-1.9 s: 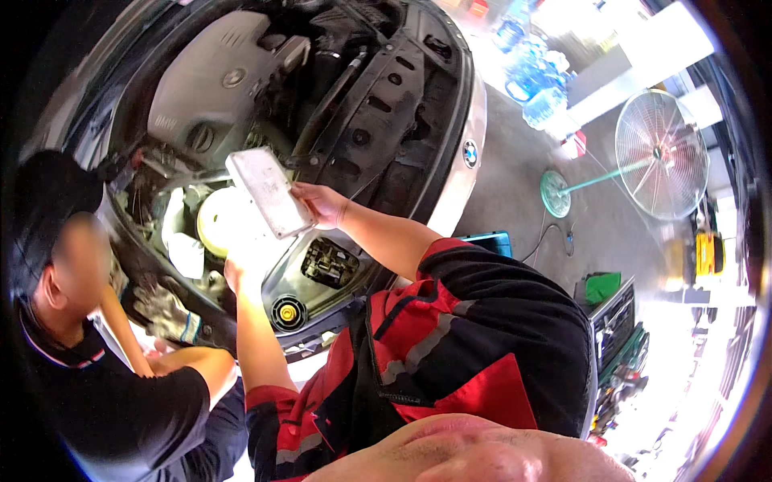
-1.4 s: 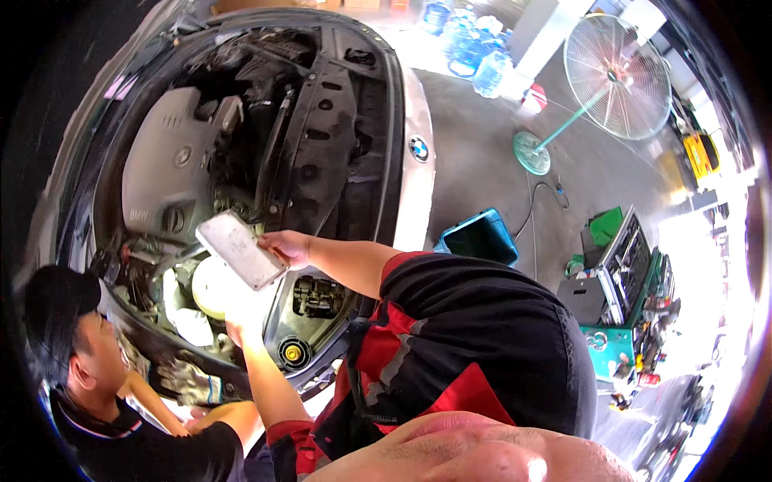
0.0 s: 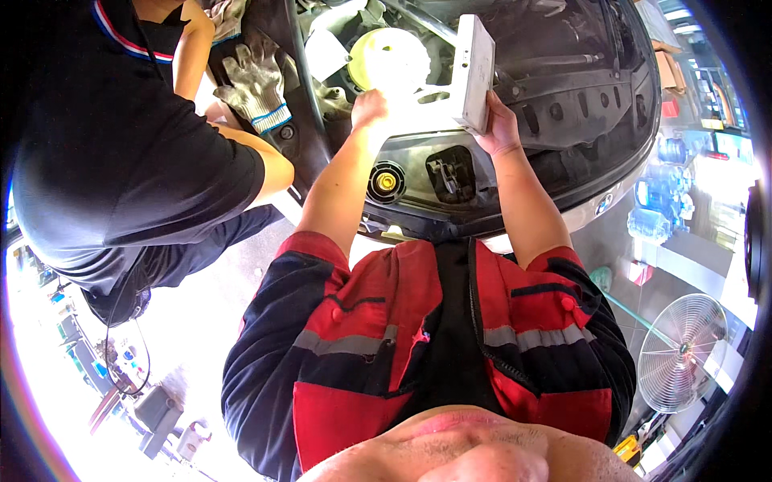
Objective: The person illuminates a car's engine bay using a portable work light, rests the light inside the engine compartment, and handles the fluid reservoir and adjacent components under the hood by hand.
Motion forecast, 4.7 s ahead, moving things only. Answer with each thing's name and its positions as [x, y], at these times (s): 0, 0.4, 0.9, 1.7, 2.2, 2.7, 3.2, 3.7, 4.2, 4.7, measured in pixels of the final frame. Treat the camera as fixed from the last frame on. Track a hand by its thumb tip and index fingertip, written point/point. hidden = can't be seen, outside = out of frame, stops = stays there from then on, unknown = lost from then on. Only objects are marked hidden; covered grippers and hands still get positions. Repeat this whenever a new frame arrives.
left hand: [392, 103]/[386, 105] [404, 100]/[394, 101] [403, 103]/[392, 102] [409, 103]/[396, 100] [410, 105]/[399, 99] [413, 103]/[400, 97] [413, 104]/[406, 96] [414, 102]/[406, 95] [415, 104]/[404, 98] [405, 103]/[396, 101]

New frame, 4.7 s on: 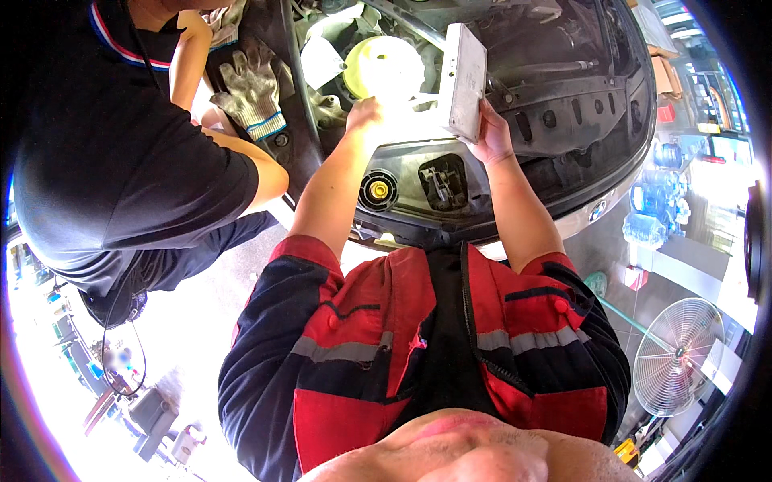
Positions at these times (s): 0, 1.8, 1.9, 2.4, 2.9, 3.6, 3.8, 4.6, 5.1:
rectangular silver LED work light: [463, 81] [475, 30] [466, 26] [474, 28] stops
left hand: [398, 111]/[389, 108] [386, 111]/[378, 115] [386, 111]/[378, 115] [382, 113]/[376, 113] [382, 113]/[376, 113] [382, 113]/[374, 106] stops
right hand: [484, 97]/[463, 87] [497, 17]/[472, 11] [486, 7]/[460, 1] [485, 15]/[465, 7] [486, 14]/[463, 7] [486, 12]/[460, 3] [486, 12]/[461, 2] [488, 12]/[463, 4] [488, 13]/[466, 5]

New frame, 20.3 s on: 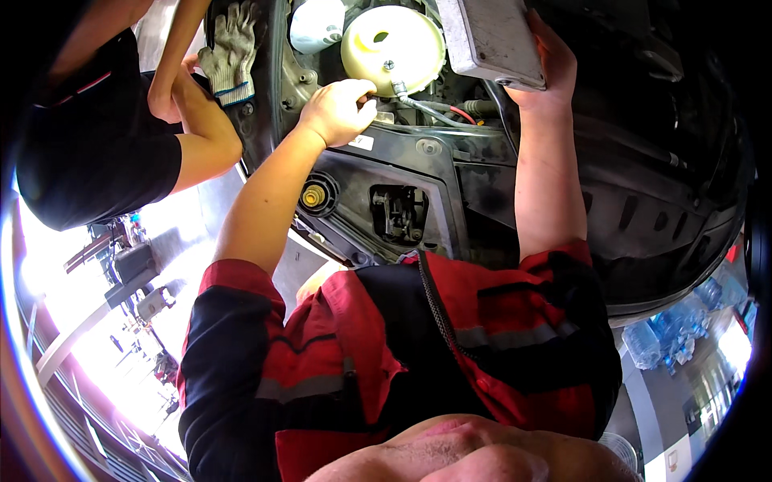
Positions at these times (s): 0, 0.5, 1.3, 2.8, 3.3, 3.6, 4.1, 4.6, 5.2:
rectangular silver LED work light: [491, 33] [490, 32] [494, 29] [496, 30] [494, 29] [496, 27] [493, 22] [490, 17] [488, 15]

